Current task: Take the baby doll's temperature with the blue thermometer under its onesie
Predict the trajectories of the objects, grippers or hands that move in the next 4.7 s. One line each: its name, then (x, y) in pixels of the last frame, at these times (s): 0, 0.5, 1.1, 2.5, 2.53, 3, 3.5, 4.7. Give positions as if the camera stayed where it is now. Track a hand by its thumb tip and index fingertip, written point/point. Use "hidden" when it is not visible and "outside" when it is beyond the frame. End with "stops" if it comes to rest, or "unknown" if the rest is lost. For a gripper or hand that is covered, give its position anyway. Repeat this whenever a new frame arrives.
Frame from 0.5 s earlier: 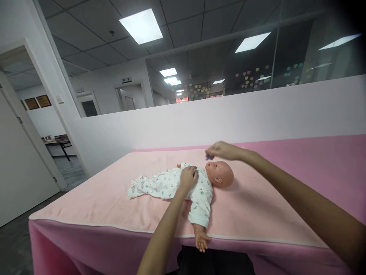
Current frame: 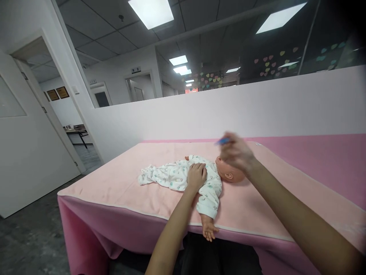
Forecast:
blue-tipped thermometer: (228, 141) (251, 160) (233, 193) stops
right hand: (231, 130)/(220, 148) (241, 158)/(237, 163) (230, 195)/(231, 197) (210, 168)/(205, 165) (210, 168)/(205, 165) (207, 167)/(204, 168) (207, 167)/(206, 163) (207, 167)/(206, 168)

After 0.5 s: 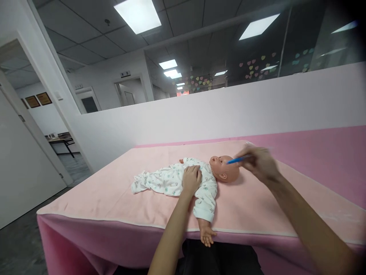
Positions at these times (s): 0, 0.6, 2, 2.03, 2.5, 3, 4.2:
blue-tipped thermometer: (242, 159) (227, 192) stops
right hand: (233, 157)/(230, 162) (225, 194)/(226, 196) (205, 169)/(199, 166) (205, 169)/(199, 166) (202, 168)/(199, 169) (202, 168)/(200, 164) (202, 168)/(200, 169)

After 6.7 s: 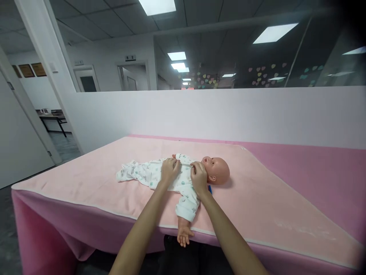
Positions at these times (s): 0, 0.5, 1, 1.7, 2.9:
left hand: (178, 160)/(179, 164) (176, 163)/(178, 164) (176, 162)/(177, 164) (176, 162)/(179, 163) (166, 165)/(169, 166)
right hand: (195, 166)/(190, 164) (181, 164)/(178, 164) (180, 165)/(178, 159) (180, 163)/(178, 160) (171, 167)/(169, 168)

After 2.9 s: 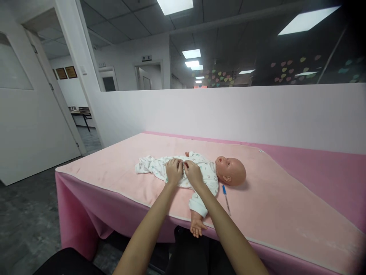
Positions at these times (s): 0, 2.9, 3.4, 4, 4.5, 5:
blue-tipped thermometer: (226, 199) (226, 199) (232, 196) (206, 155) hidden hidden
baby doll in white patterned onesie: (189, 173) (189, 179) (188, 179) (190, 178) (188, 181) (187, 180)
left hand: (180, 162)/(183, 163) (207, 161)/(208, 163) (207, 162)/(205, 162) (203, 146)/(204, 145) (193, 152)/(198, 147) (194, 154)/(197, 151)

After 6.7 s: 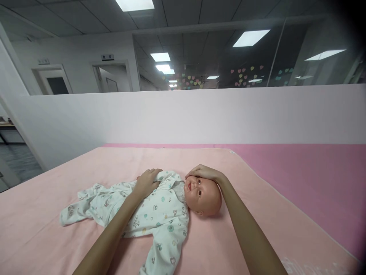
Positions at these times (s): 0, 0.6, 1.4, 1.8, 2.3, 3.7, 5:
left hand: (157, 181)/(162, 173) (157, 182)/(162, 172) (157, 181)/(162, 173) (157, 181)/(162, 173) (157, 181)/(162, 172) (158, 179)/(160, 166) (167, 171)/(170, 166)

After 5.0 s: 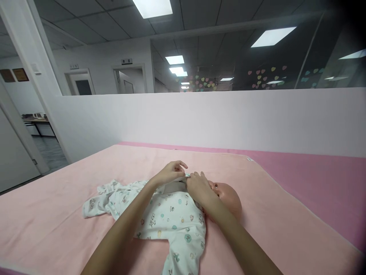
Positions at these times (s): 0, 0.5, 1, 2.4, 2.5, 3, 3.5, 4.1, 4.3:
blue-tipped thermometer: hidden (208, 156) (190, 147) (241, 260) (236, 255) (234, 254) stops
left hand: (184, 174)/(187, 169) (186, 178)/(191, 172) (168, 150)/(168, 150) (190, 186)/(192, 187) (188, 184)/(191, 186) (188, 188)/(191, 190) (185, 185)/(188, 185) (182, 185)/(185, 183) (182, 187)/(186, 182)
right hand: (189, 183)/(189, 186) (234, 146)/(227, 155) (224, 145)/(210, 149) outside outside (195, 205)/(192, 205) (192, 189)/(186, 188) (188, 190)/(185, 195) (188, 191)/(185, 195)

